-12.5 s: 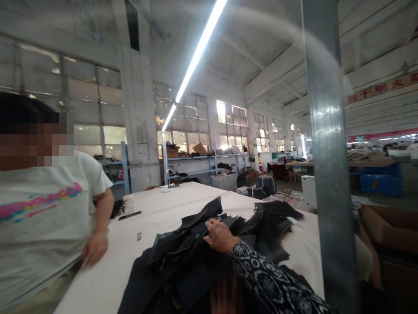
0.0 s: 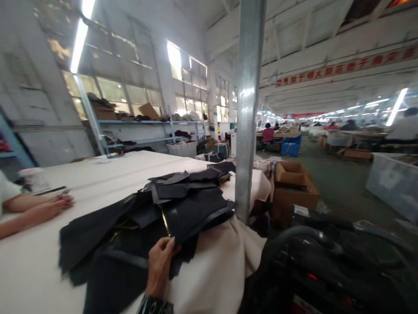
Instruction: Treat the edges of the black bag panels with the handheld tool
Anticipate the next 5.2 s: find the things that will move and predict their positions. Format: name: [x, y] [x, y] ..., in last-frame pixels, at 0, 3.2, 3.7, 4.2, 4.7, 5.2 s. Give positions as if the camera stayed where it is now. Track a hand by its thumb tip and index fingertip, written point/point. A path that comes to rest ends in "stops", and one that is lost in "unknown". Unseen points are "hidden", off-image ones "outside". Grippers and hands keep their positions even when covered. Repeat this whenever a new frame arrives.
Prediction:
black handheld tool with hose: hidden hidden [297, 247] [229, 264] [227, 228] [220, 237]
black bag panel with gold zipper: [193, 212] hidden [194, 216] [194, 218] [190, 220] [194, 229]

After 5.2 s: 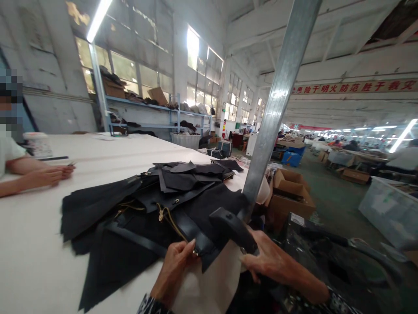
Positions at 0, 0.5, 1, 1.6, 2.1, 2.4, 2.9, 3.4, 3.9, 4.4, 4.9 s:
black handheld tool with hose: [234, 229] [240, 244] [228, 252] [220, 253] [204, 237] [205, 235] [233, 225] [240, 235] [216, 234] [239, 210] [278, 231]
black bag panel with gold zipper: [204, 218] [204, 243] [209, 237] [207, 232] [213, 225] [211, 224] [208, 240] [212, 241] [218, 239] [219, 222] [223, 192]
left hand: [198, 242]/[193, 258] [168, 238]/[163, 229] [173, 237]/[168, 228] [171, 226]/[169, 236] [177, 226]/[179, 229] [172, 227]/[173, 233] [169, 233]/[162, 233] [181, 230]/[174, 235] [192, 234]/[188, 239] unknown
right hand: [246, 262]/[240, 253] [256, 280]/[249, 271] [247, 290]/[238, 257] [235, 287]/[228, 259] [212, 267]/[210, 258] [214, 263]/[211, 255] [238, 249]/[238, 246] [248, 261]/[246, 257] [227, 264]/[222, 255] [242, 232]/[244, 233] [286, 258]/[287, 262]

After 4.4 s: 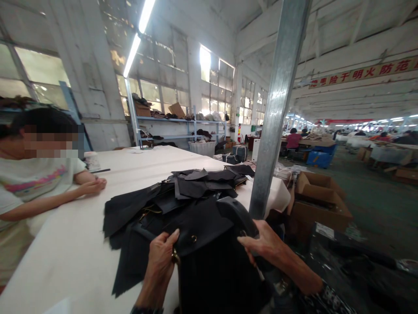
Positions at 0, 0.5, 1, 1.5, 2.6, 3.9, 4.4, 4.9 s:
black handheld tool with hose: [238, 217] [276, 240] [278, 282] [243, 281] [241, 254] [182, 237] [183, 249] [211, 236]
black bag panel with gold zipper: [217, 228] [211, 200] [206, 230] [205, 230] [201, 232] [205, 231] [206, 232] [197, 240]
right hand: [239, 239]/[242, 240] [281, 269]/[285, 274] outside outside [248, 287]/[248, 281] [188, 265]/[192, 263] [186, 285]/[192, 271] [215, 264]/[221, 266]

